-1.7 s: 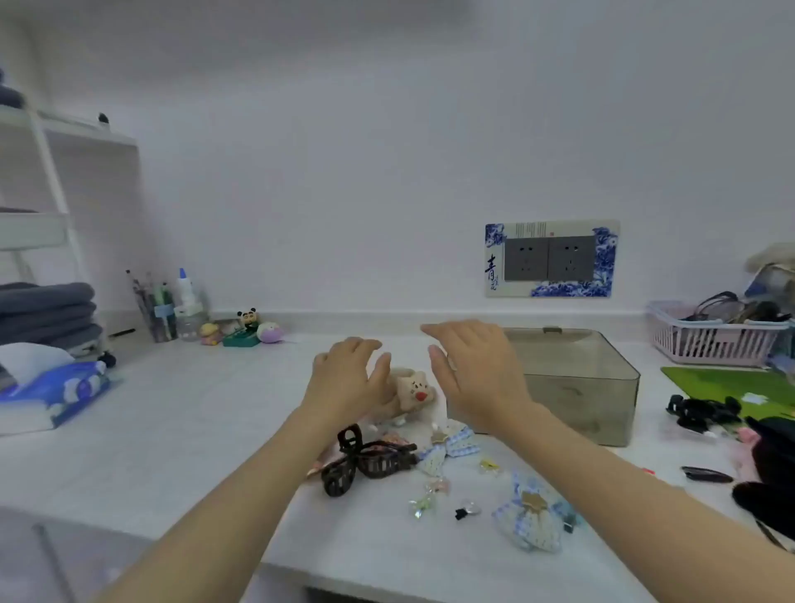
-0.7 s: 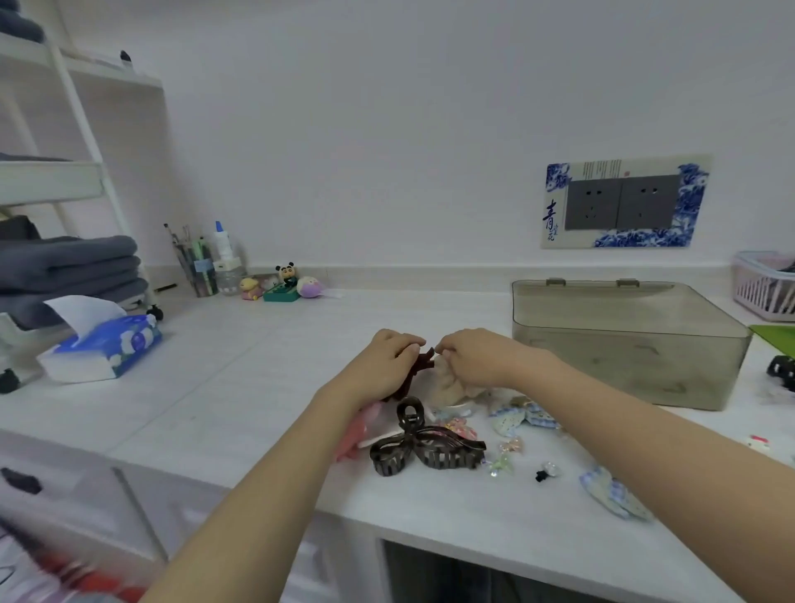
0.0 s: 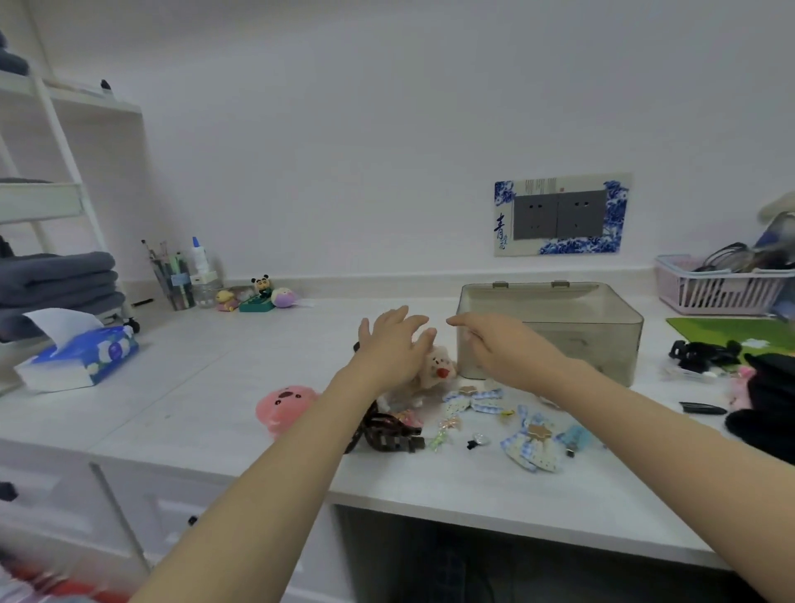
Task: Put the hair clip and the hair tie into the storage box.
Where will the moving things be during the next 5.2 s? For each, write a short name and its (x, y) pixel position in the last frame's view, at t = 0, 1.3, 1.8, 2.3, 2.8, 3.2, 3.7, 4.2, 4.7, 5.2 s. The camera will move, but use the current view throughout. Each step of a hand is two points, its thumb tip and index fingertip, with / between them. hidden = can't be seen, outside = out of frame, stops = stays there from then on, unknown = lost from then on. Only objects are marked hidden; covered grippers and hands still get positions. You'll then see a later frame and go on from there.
rectangular gray-brown claw clip: hidden hidden outside outside (770, 318) (577, 270) (510, 317) (499, 325) (499, 319) (493, 317)
left hand: (430, 327)/(427, 315) (792, 335)/(740, 372) (775, 338)/(732, 361) outside (759, 292)/(773, 283) (559, 257)/(564, 251) (504, 307)/(503, 308) (485, 306)/(485, 315) (501, 293)/(491, 297) (442, 284)/(449, 288)
right hand: (467, 329)/(446, 316) outside outside outside (788, 261)/(754, 250) (578, 231)/(564, 240) (505, 295)/(517, 301) (508, 298)/(504, 305) (515, 279)/(511, 289) (473, 281)/(459, 279)

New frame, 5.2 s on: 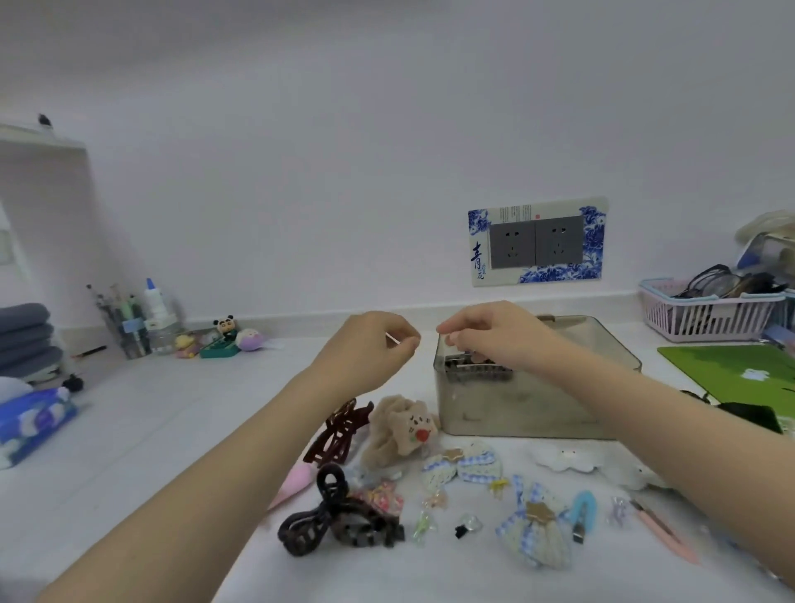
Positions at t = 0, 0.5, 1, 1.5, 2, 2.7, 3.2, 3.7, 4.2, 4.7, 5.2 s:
dark red claw clip: (340, 430) (341, 432) (341, 433) (329, 386) (464, 290) (490, 376) (488, 373) (469, 376) (465, 371) (464, 373) (492, 369)
dark bow-shaped claw clip: (335, 518) (335, 518) (342, 517) (376, 459) (534, 330) (581, 331) (540, 347) (500, 392) (495, 395) (482, 396) (488, 395)
left hand: (415, 335)/(423, 338) (344, 405)/(343, 391) (351, 406)/(346, 403) (336, 358)/(329, 347) (445, 271)/(449, 249) (499, 362)/(499, 355) (482, 358)/(489, 351) (455, 343)/(482, 352) (465, 356)/(481, 355) (457, 350)/(481, 350) (479, 339)/(493, 335)
right hand: (449, 330)/(433, 327) (382, 432)/(372, 430) (319, 472)/(322, 467) (361, 416)/(368, 419) (527, 289)/(528, 291) (570, 296)/(579, 300) (528, 318)/(528, 316) (489, 363)/(482, 349) (484, 374)/(476, 368) (486, 373)/(476, 368) (505, 345)/(499, 339)

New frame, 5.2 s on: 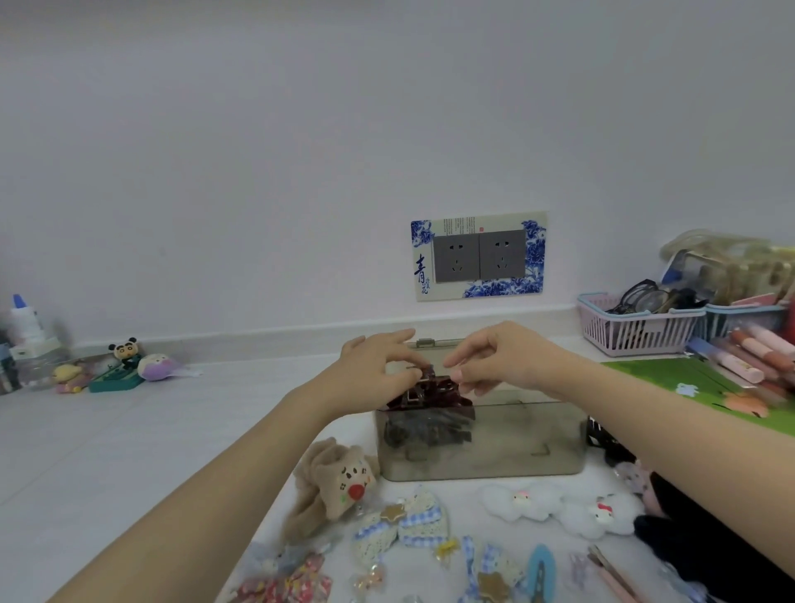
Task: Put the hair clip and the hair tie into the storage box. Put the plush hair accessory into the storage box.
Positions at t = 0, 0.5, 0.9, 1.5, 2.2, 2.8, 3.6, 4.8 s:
beige plush hair tie: (334, 482) (334, 482) (340, 473) (351, 391) (505, 343) (519, 388) (523, 392) (529, 392)
left hand: (422, 369)/(438, 363) (390, 447)/(383, 398) (371, 476)/(338, 430) (365, 403)/(348, 349) (518, 360)/(504, 316) (532, 395)/(523, 361) (532, 382)/(511, 356) (534, 375)/(527, 358)
right hand: (451, 377)/(445, 369) (519, 429)/(507, 410) (519, 473)/(508, 457) (493, 441)/(488, 428) (558, 390)/(554, 372) stops

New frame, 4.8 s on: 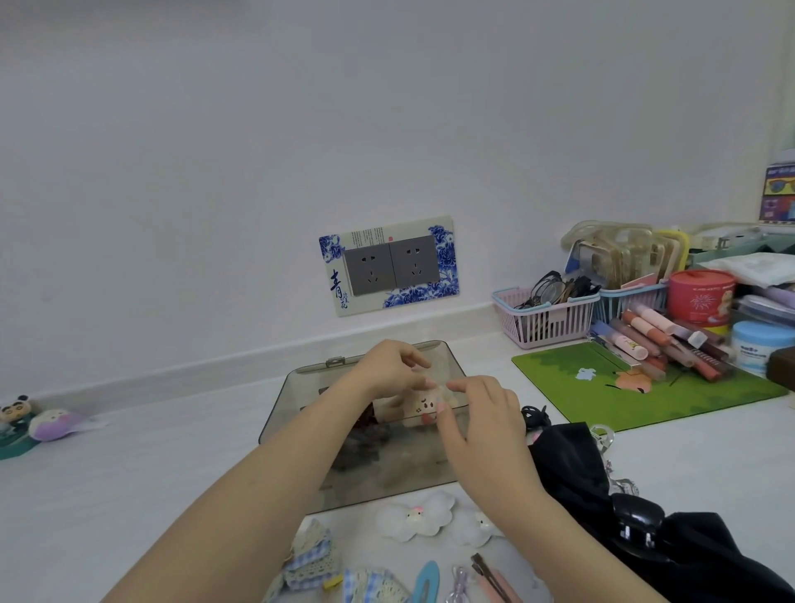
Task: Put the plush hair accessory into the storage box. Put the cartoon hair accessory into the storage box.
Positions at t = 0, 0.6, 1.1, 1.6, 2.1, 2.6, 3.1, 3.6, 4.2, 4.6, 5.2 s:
large black fabric bow clip: (634, 523) (634, 523) (634, 523) (634, 523) (634, 523) (669, 588) (596, 418) (430, 367) (401, 430) (403, 438) (390, 460)
left hand: (436, 382)/(432, 365) (424, 397)/(433, 384) (418, 394)/(425, 385) (425, 371)/(432, 367) (557, 461)/(569, 440) (667, 575)/(667, 494) (608, 376)/(607, 336) (422, 336)/(423, 326) (427, 424)/(426, 398) (426, 430)/(432, 398) (446, 371)/(456, 376)
right hand: (441, 395)/(444, 381) (441, 395)/(445, 378) (440, 394)/(444, 379) (441, 398)/(443, 376) (605, 438)/(582, 418) (683, 545)/(650, 519) (677, 347)/(626, 335) (472, 291)/(467, 341) (430, 318)/(434, 383) (447, 326)/(436, 380) (536, 367)/(517, 398)

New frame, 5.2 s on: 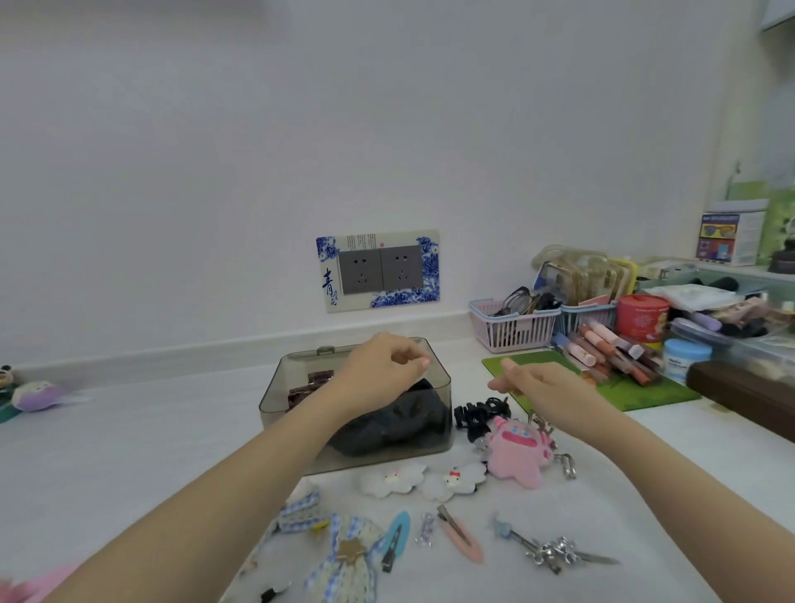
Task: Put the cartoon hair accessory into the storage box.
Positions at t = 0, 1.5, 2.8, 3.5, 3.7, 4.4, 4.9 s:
light pink monster plush clip: (518, 450) (424, 406) (198, 497) (376, 367) (448, 338) (471, 341) (470, 343)
pink cartoon beaver hair clip: (37, 587) (37, 587) outside (294, 379) (369, 353) (400, 378) (400, 383)
left hand: (428, 355)/(435, 361) (396, 405)/(400, 388) outside/(14, 574) (303, 346)/(300, 342) (366, 328)/(354, 317) (383, 373)/(379, 371) (392, 397)/(383, 391)
right hand: (500, 355)/(484, 383) (416, 393)/(408, 378) (167, 488)/(169, 475) (363, 349)/(363, 340) (438, 323)/(436, 318) (462, 326)/(459, 321) (461, 330)/(460, 328)

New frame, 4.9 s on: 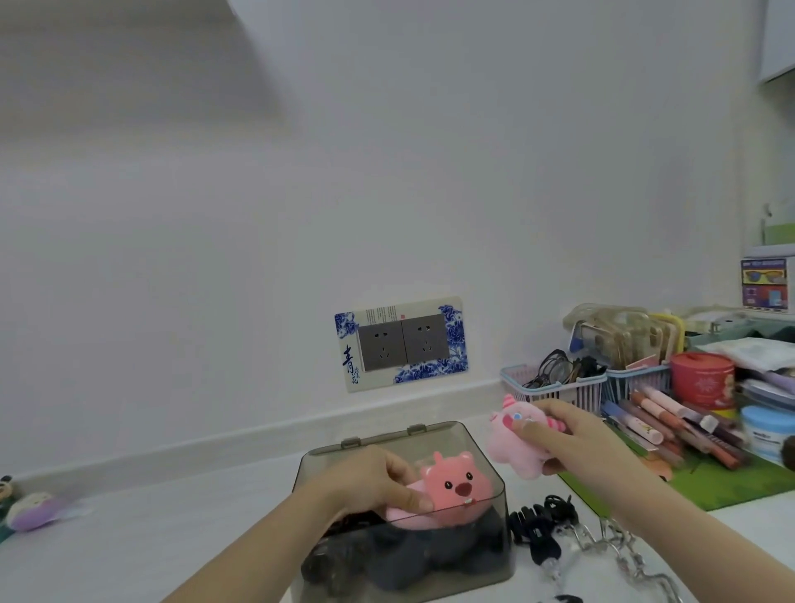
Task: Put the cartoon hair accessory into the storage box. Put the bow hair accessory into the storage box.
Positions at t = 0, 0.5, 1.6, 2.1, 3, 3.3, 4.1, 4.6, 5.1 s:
light pink monster plush clip: (522, 436) (512, 439) (515, 438) (502, 441) (395, 464) (396, 476) (394, 488) stops
pink cartoon beaver hair clip: (445, 494) (451, 508) (461, 532) (458, 546) stops
left hand: (435, 510)/(425, 504) (462, 475)/(461, 489) (464, 506)/(457, 514) (467, 515)/(467, 515) (363, 439)/(377, 434) (382, 462)/(389, 446) (355, 440)/(377, 433) outside outside
right hand: (511, 423)/(509, 421) (501, 424)/(498, 422) (506, 424)/(501, 420) (495, 424)/(491, 421) (386, 457)/(388, 443) (386, 455)/(386, 448) (398, 458)/(390, 439) outside outside

